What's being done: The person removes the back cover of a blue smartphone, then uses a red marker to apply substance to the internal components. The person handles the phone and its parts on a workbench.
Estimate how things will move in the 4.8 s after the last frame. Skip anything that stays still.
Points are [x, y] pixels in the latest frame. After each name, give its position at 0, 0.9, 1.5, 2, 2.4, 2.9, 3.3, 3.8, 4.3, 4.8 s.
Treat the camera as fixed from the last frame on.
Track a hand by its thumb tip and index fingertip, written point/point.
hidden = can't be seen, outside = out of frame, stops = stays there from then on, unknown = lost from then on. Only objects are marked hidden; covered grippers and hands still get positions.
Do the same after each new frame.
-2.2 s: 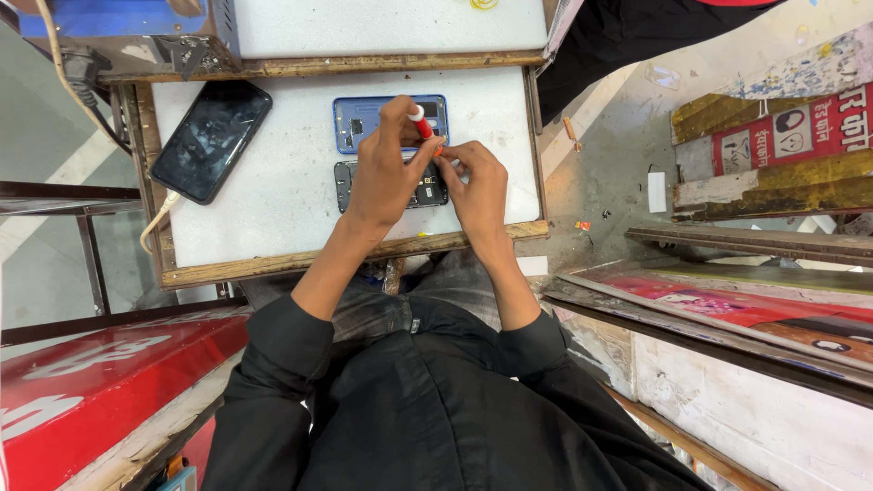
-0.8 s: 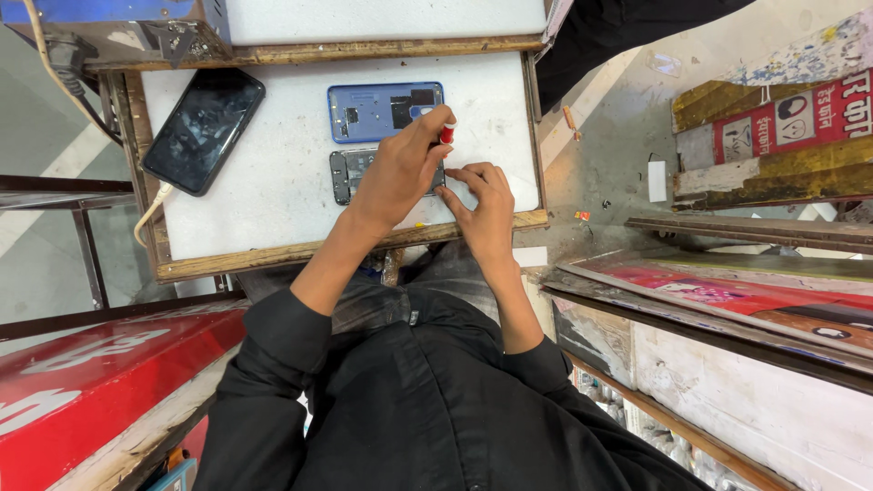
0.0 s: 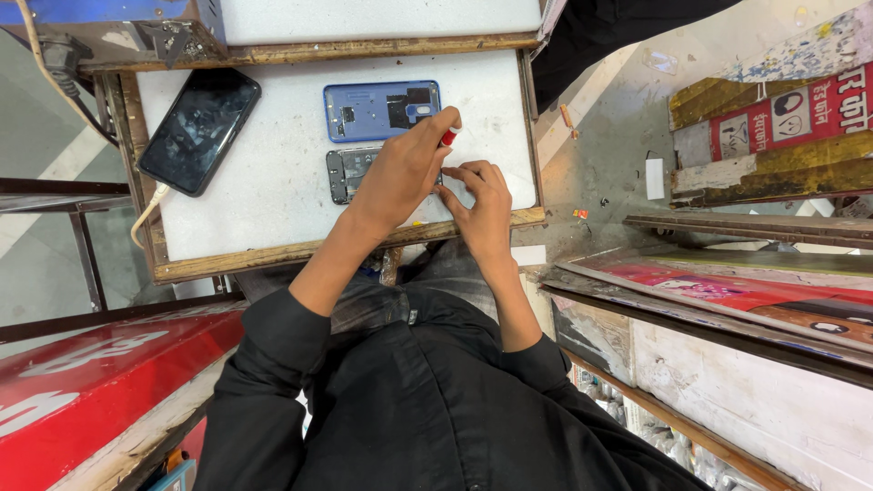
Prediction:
red screwdriver with white cap: [447, 138] [448, 136] [446, 137] [440, 123] [444, 128] [439, 129] [437, 129] stops
left hand: [446, 150]/[452, 114] [447, 147]/[447, 109] [452, 144]/[447, 112] [450, 143]/[441, 99] [449, 143]/[446, 109] [445, 146]/[438, 103] [441, 144]/[435, 102] [440, 143]/[424, 104] stops
right hand: [436, 189]/[444, 167] [437, 191]/[444, 171] [438, 188]/[445, 169] [436, 188]/[444, 168] [437, 187]/[445, 167] [436, 184]/[442, 171] [444, 177]/[445, 169] [446, 167]/[445, 151] stops

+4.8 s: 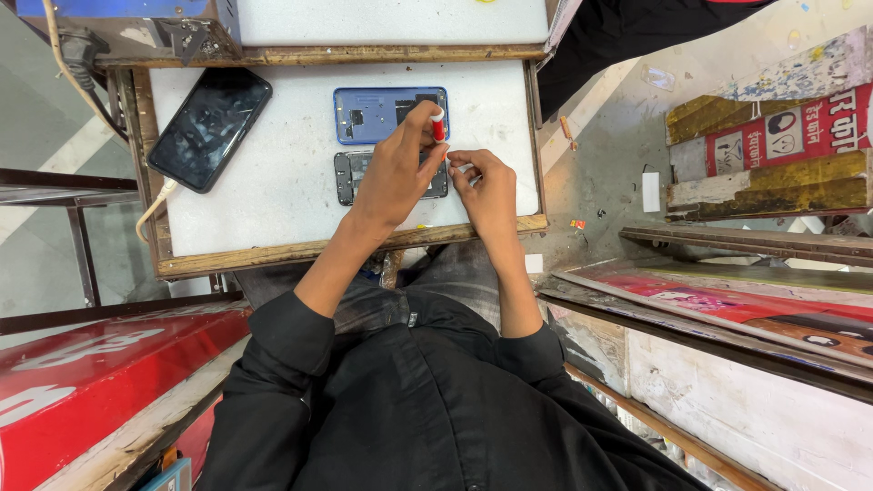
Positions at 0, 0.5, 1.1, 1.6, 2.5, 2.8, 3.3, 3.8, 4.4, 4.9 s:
red screwdriver with white cap: [439, 131] [436, 131] [437, 130] [440, 150] [457, 169] [449, 167] [451, 170] [467, 164] [449, 168] [446, 156]
left hand: [445, 146]/[433, 104] [444, 144]/[433, 103] [444, 144]/[432, 104] [447, 168]/[439, 126] [459, 178]/[464, 145] [457, 174]/[456, 143] [457, 180]/[458, 149] [464, 175]/[475, 141] [458, 177]/[454, 143] [465, 169]/[454, 138]
right hand: [451, 170]/[450, 154] [450, 171]/[450, 155] [450, 172]/[449, 156] [457, 172]/[449, 156] [457, 176]/[459, 166] stops

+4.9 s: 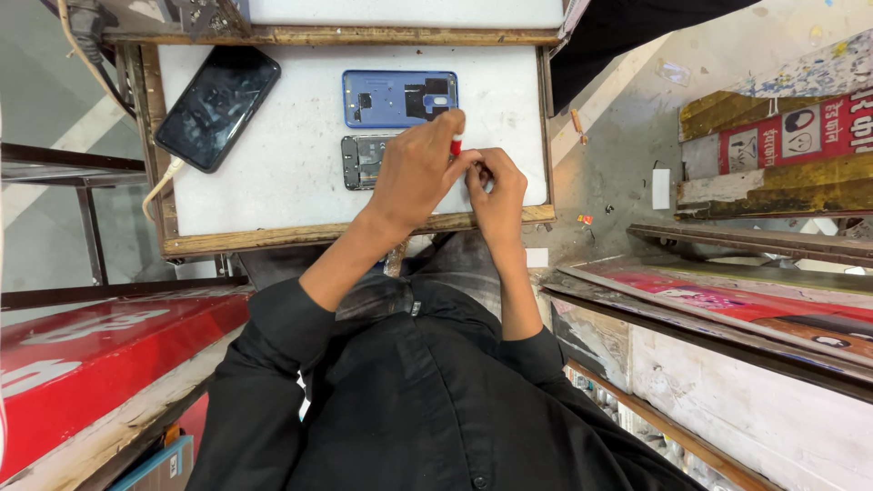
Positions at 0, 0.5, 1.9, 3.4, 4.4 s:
red screwdriver with white cap: [456, 147] [461, 151] [465, 150] [451, 144] [445, 123]
left hand: [474, 161]/[465, 129] [468, 164]/[468, 126] [466, 165]/[469, 125] [458, 158]/[438, 121] [444, 137]/[437, 102]

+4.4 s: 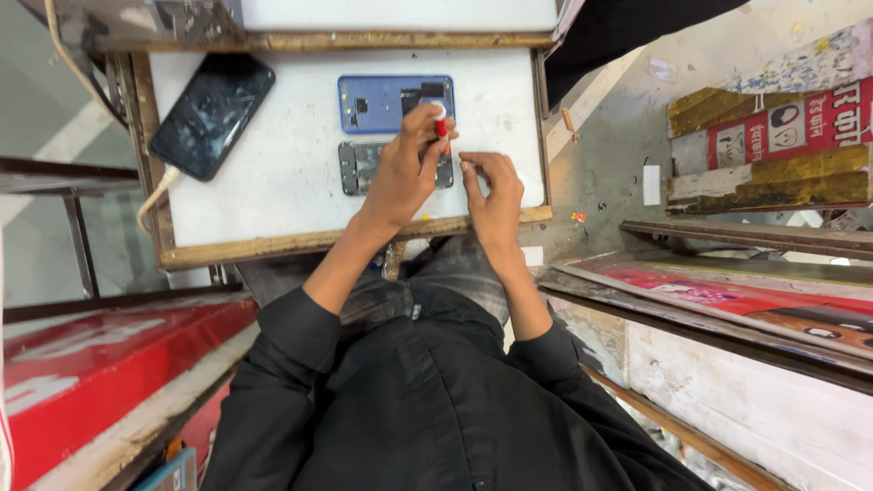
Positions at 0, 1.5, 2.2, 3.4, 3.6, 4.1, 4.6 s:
red screwdriver with white cap: [442, 128] [474, 119] stops
left hand: [442, 142]/[435, 108] [426, 202]/[409, 170] [409, 190]/[408, 172] [436, 189]/[435, 108] [435, 189]/[438, 112] stops
right hand: [465, 167]/[463, 155] [491, 163]/[503, 149] [441, 186]/[458, 159] stops

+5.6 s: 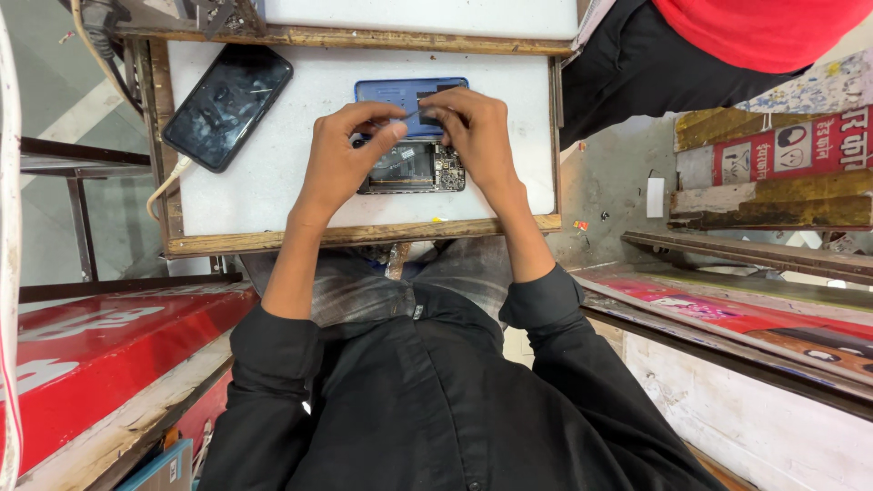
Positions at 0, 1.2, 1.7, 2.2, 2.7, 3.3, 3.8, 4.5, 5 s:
red screwdriver with white cap: [492, 124] [492, 124] [492, 124] [441, 132] [409, 137] [334, 118] [354, 123] [355, 131] [362, 132]
black motherboard cover plate: [434, 109] [456, 79] [448, 104] stops
left hand: [405, 133]/[400, 116] [381, 113]/[374, 90] [393, 135]/[377, 85] [432, 155]/[406, 87] [408, 147]/[387, 94] [343, 124]/[316, 92] [359, 128]/[346, 96] [372, 126]/[349, 102] [374, 129]/[358, 99]
right hand: [435, 110]/[426, 103] [466, 88]/[466, 86] [482, 125]/[499, 109] [450, 151]/[452, 133] [427, 149]/[427, 139] [453, 170]/[461, 151] [452, 179]/[462, 148] [449, 195]/[465, 151] [448, 195]/[460, 153]

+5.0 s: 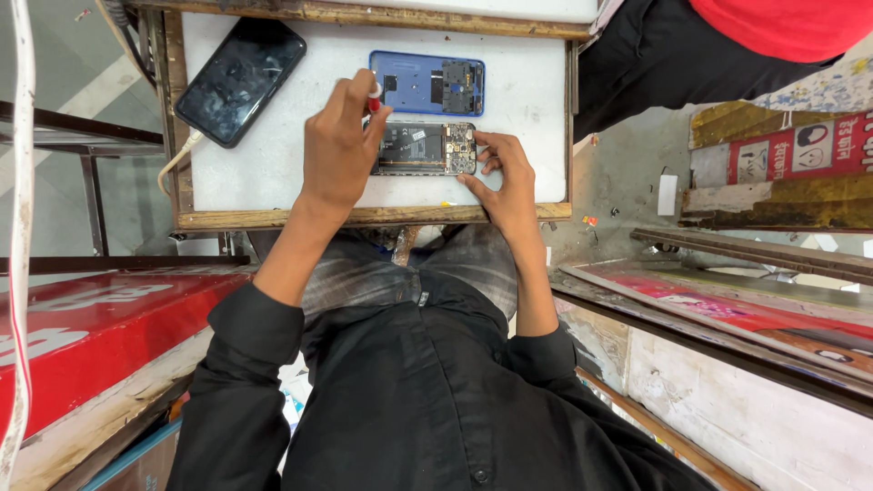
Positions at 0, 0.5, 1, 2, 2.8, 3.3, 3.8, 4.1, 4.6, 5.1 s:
red screwdriver with white cap: [374, 104] [375, 96] [379, 89] [380, 85] [382, 85] [368, 93] [376, 84] [356, 82] [332, 81] [318, 80]
left hand: [386, 106]/[371, 73] [390, 103]/[367, 71] [391, 98]/[366, 63] [382, 98]/[363, 63] [388, 104]/[363, 67] [389, 103]/[358, 75] [380, 102]/[358, 60] [373, 100]/[341, 59] [360, 98]/[325, 57] [351, 97]/[307, 60]
right hand: [458, 179]/[472, 135] [459, 178]/[470, 137] [459, 178]/[471, 137] [459, 177]/[471, 136] [460, 173]/[473, 134] [464, 162]/[473, 134] [461, 150]/[463, 130] [393, 143]/[392, 114] [377, 134]/[377, 106] [367, 125]/[370, 110]

